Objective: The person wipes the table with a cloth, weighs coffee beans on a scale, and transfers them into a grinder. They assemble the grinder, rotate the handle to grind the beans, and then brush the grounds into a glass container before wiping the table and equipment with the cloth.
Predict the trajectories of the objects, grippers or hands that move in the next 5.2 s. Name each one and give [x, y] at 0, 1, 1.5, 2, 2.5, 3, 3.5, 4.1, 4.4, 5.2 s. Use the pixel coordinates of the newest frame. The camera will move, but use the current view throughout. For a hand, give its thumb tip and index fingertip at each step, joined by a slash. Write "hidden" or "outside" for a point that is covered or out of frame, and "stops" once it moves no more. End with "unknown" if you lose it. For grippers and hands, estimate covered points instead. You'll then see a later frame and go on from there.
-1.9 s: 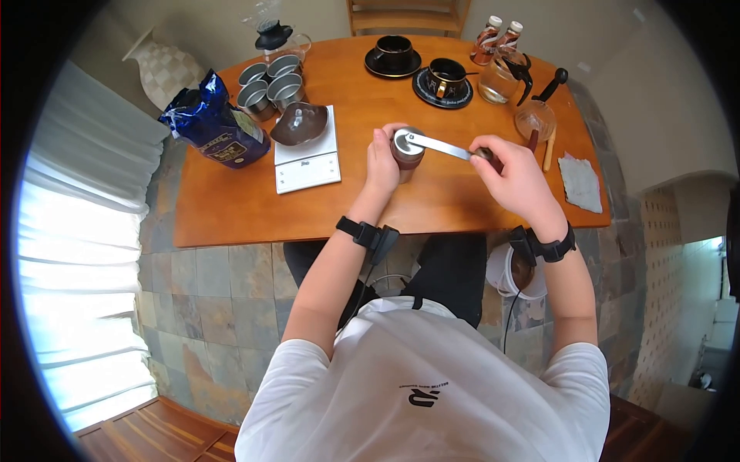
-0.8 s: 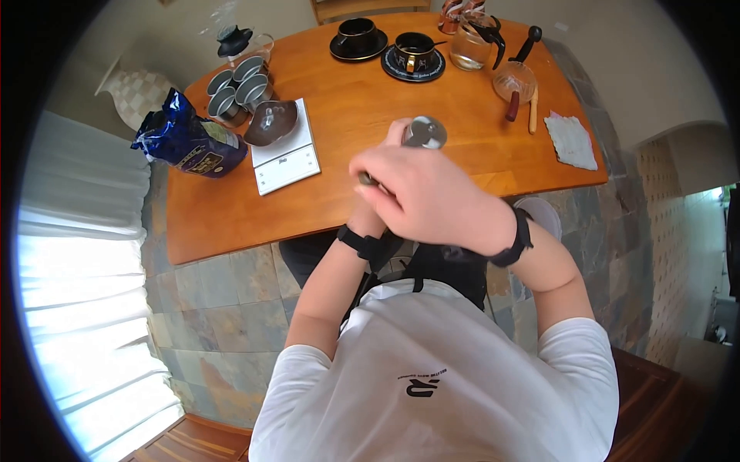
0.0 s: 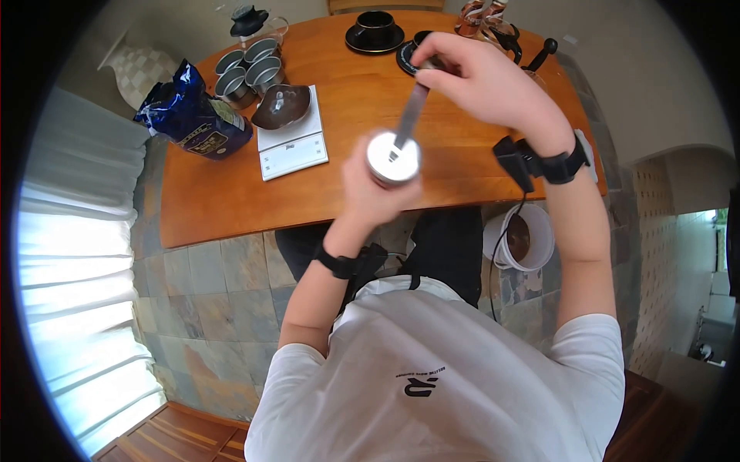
steel grinder body with brown grip: [393, 161] [416, 143] [428, 206] [371, 135] [440, 185] [418, 192] [369, 142] [363, 160] [417, 193] [386, 170]
metal crank handle with knob: [412, 110] [427, 161] [440, 157] [404, 152] [390, 120] [431, 139] [395, 162] [407, 130] [419, 143] [428, 156]
left hand: [415, 172]/[394, 139] [420, 163]/[404, 127] [420, 211]/[420, 176] [394, 166]/[383, 134] [433, 192]/[425, 155] [417, 203]/[413, 162] [387, 170]/[375, 138] [394, 183]/[383, 146] [408, 201]/[404, 163] [394, 198]/[389, 159]
right hand: [420, 88]/[417, 75] [433, 193]/[424, 183] [431, 132]/[431, 126] [436, 176]/[433, 162] [395, 142]/[390, 130] [425, 120]/[422, 111] [423, 186]/[419, 175] [432, 129]/[428, 120] [406, 122]/[404, 112] [445, 163]/[437, 142]

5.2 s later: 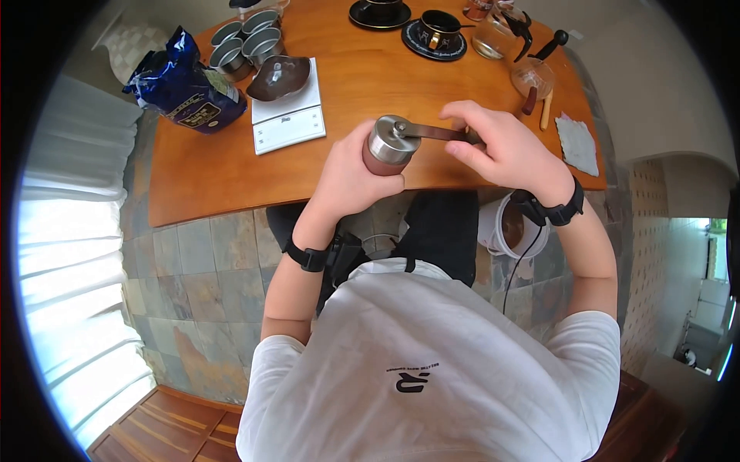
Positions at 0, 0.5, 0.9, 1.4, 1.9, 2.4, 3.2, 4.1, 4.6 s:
steel grinder body with brown grip: [390, 146] [400, 135] [379, 176] [415, 146] [360, 143] [360, 118] [421, 170] [328, 124] hidden
metal crank handle with knob: [437, 133] [420, 137] [411, 155] [403, 137] [397, 123] [403, 93] [417, 122] [388, 112] hidden
left hand: [397, 175]/[393, 134] [402, 154]/[383, 125] [378, 209]/[390, 171] [410, 174]/[399, 151] [377, 166]/[358, 127] [378, 138]/[357, 108] [420, 177]/[413, 140] [380, 145]/[358, 108] [416, 175]/[411, 139]
right hand: [455, 141]/[447, 119] [440, 183]/[430, 140] [448, 149]/[410, 137] [409, 188]/[403, 171] [415, 102]/[416, 113] [446, 124]/[461, 108] [390, 83]/[400, 76] [432, 120]/[436, 112] [399, 189]/[402, 176]

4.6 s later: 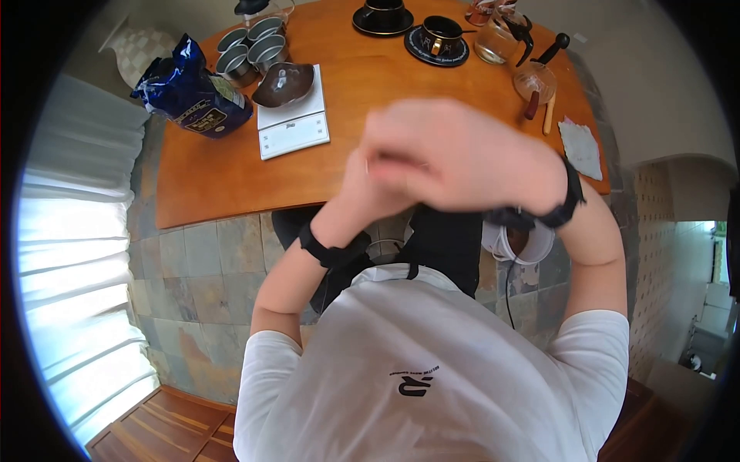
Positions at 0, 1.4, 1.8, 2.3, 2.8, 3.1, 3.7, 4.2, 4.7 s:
steel grinder body with brown grip: hidden [447, 165] [398, 122] [384, 65] [379, 71] [390, 77] [384, 74] [384, 74] [369, 63]
metal crank handle with knob: hidden [434, 120] [421, 85] [409, 57] [421, 48] [426, 59] [410, 56] [408, 61] [408, 87]
left hand: [416, 180]/[411, 145] [446, 182]/[441, 141] [409, 146]/[402, 111] [401, 80]/[379, 59] [399, 89]/[391, 70] [400, 99]/[397, 79] [394, 95]/[399, 80] [398, 95]/[400, 71] [367, 69]/[383, 57]
right hand: [395, 193]/[399, 180] [395, 93]/[396, 88] [424, 59]/[425, 71] [404, 74]/[406, 68] [420, 54]/[417, 51] [442, 65]/[435, 64] [436, 55]/[427, 52] [418, 65]/[416, 62] [414, 93]/[421, 84]

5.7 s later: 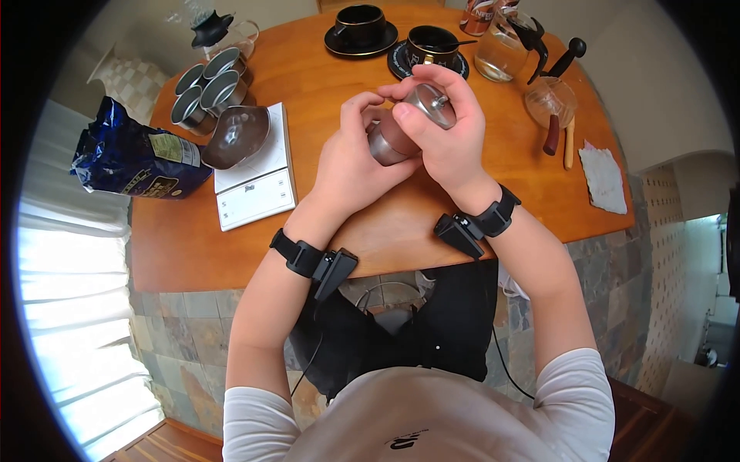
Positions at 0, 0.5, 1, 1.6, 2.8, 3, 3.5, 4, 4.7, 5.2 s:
steel grinder body with brown grip: [416, 118] [409, 109] [410, 114] [415, 113] [420, 129] [417, 108] [416, 105] [427, 100] [421, 117] [417, 105]
steel grinder catch cup: [385, 143] [385, 145] [395, 158] [389, 150] [407, 190] [399, 171] [399, 154] [395, 149] [402, 175] [391, 146]
left hand: [419, 159]/[384, 100] [411, 159]/[389, 126] [423, 174]/[417, 140] [414, 156]/[389, 117] [431, 202]/[437, 170] [428, 173]/[420, 146] [425, 174]/[411, 133] [427, 170]/[416, 134] [429, 199]/[431, 172] [422, 162]/[399, 119]
right hand: [394, 114]/[409, 72] [375, 124]/[397, 72] [377, 140]/[382, 114] [373, 128]/[397, 85] [401, 153]/[384, 107] [400, 112]/[389, 98] [377, 116]/[394, 96] [400, 106]/[404, 93] [401, 115]/[398, 104] [382, 111]/[408, 81]

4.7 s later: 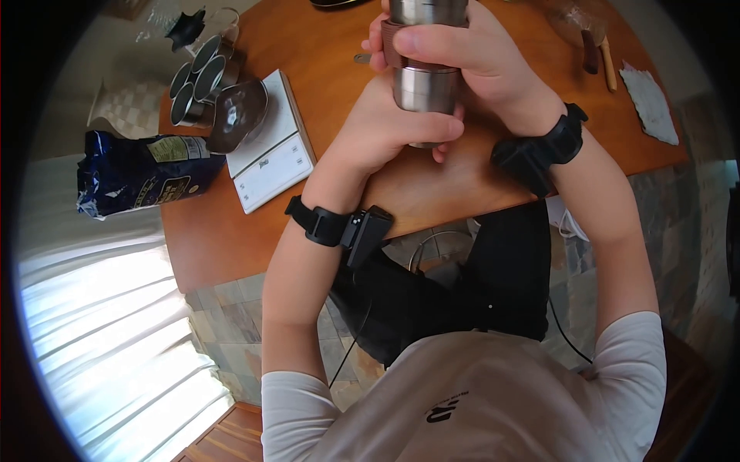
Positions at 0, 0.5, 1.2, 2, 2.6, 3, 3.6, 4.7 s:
steel grinder body with brown grip: [427, 35] [420, 26] [434, 21] [436, 19] [433, 18] [424, 19] [435, 11] [434, 19]
steel grinder catch cup: [424, 110] [405, 81] [408, 79] [408, 75] [425, 93] [407, 82] stops
left hand: [462, 133]/[459, 101] [446, 92]/[407, 50] [447, 87]/[400, 46] [446, 83]/[400, 49] [459, 124]/[458, 91] [449, 91]/[405, 52] [459, 107]/[439, 72] [445, 93]/[408, 57]
right hand: [396, 32]/[392, 24] [374, 37]/outside [385, 24]/[398, 6] [392, 20]/[396, 7] [411, 26]/[385, 1] [382, 28]/[396, 10] [397, 27]/[389, 10] [396, 20]/[403, 5]

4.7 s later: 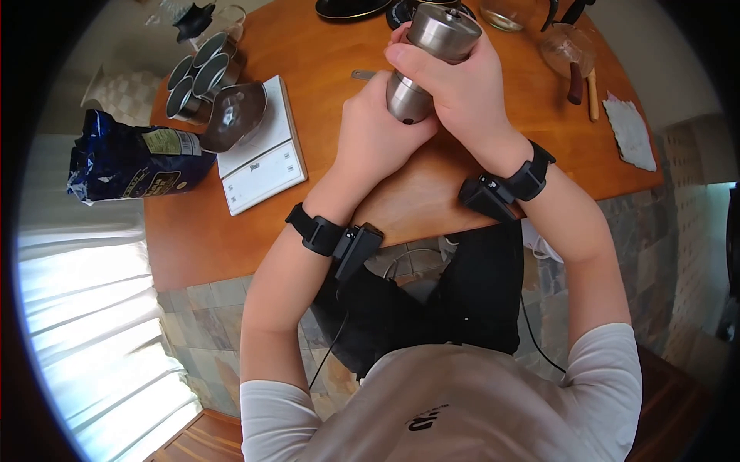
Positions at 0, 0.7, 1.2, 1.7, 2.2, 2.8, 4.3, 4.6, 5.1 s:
steel grinder body with brown grip: [436, 46] [466, 40] [466, 50] [462, 43] [446, 44] [441, 33] [354, 86] [354, 86] hidden
steel grinder catch cup: [407, 100] [415, 99] [415, 103] [423, 98] [418, 97] [405, 85] [292, 57] [317, 57] [358, 64]
left hand: [437, 115]/[406, 79] [450, 134]/[431, 92] [448, 132]/[424, 72] [451, 131]/[427, 84] [454, 127]/[426, 87] [439, 111]/[415, 83] [316, 49]/[301, 49] [344, 60]/[323, 50] [393, 80]/[354, 42]
right hand: [404, 44]/[411, 31] [463, 25]/[424, 3] [484, 30]/[427, 5] [471, 19]/[420, 8] [459, 17]/[412, 16] [461, 4]/[421, 14] [603, 76]/[597, 82] [599, 91]/[587, 96] [575, 91]/[570, 100]

